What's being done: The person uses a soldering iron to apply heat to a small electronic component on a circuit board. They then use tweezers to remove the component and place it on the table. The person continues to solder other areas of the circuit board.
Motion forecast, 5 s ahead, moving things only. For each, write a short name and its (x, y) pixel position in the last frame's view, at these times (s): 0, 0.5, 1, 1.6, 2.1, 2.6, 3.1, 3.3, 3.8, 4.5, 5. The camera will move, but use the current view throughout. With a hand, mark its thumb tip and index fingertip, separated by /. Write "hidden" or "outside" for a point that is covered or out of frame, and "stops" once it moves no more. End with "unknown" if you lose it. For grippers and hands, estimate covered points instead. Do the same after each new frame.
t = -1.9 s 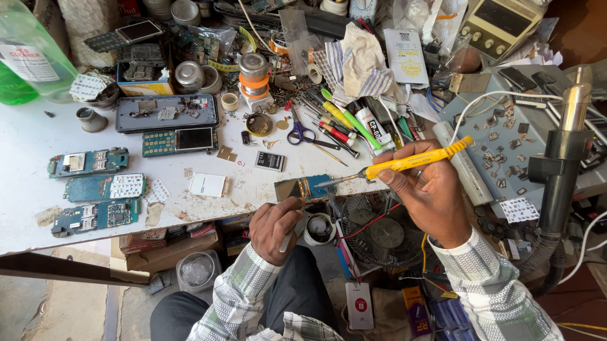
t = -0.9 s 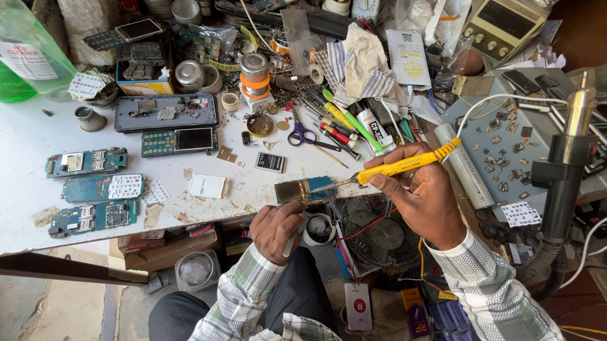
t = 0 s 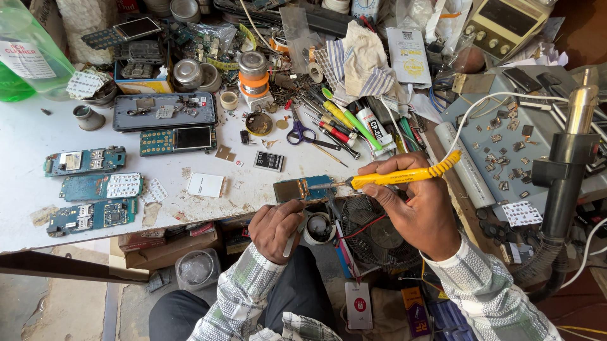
yellow soldering iron: (390, 177) (390, 161) (390, 177) (389, 167) (389, 173) (389, 175) (388, 159) (389, 160) (388, 180) (390, 174) (390, 158)
right hand: (369, 189)/(383, 171) (377, 169)/(387, 153) (370, 189)/(383, 172) (374, 176)/(387, 160) (370, 184)/(383, 168) (371, 186)/(383, 169) (373, 170)/(385, 155) (374, 171)/(385, 155) (368, 190)/(382, 174) (370, 184)/(385, 167) (375, 168)/(387, 152)

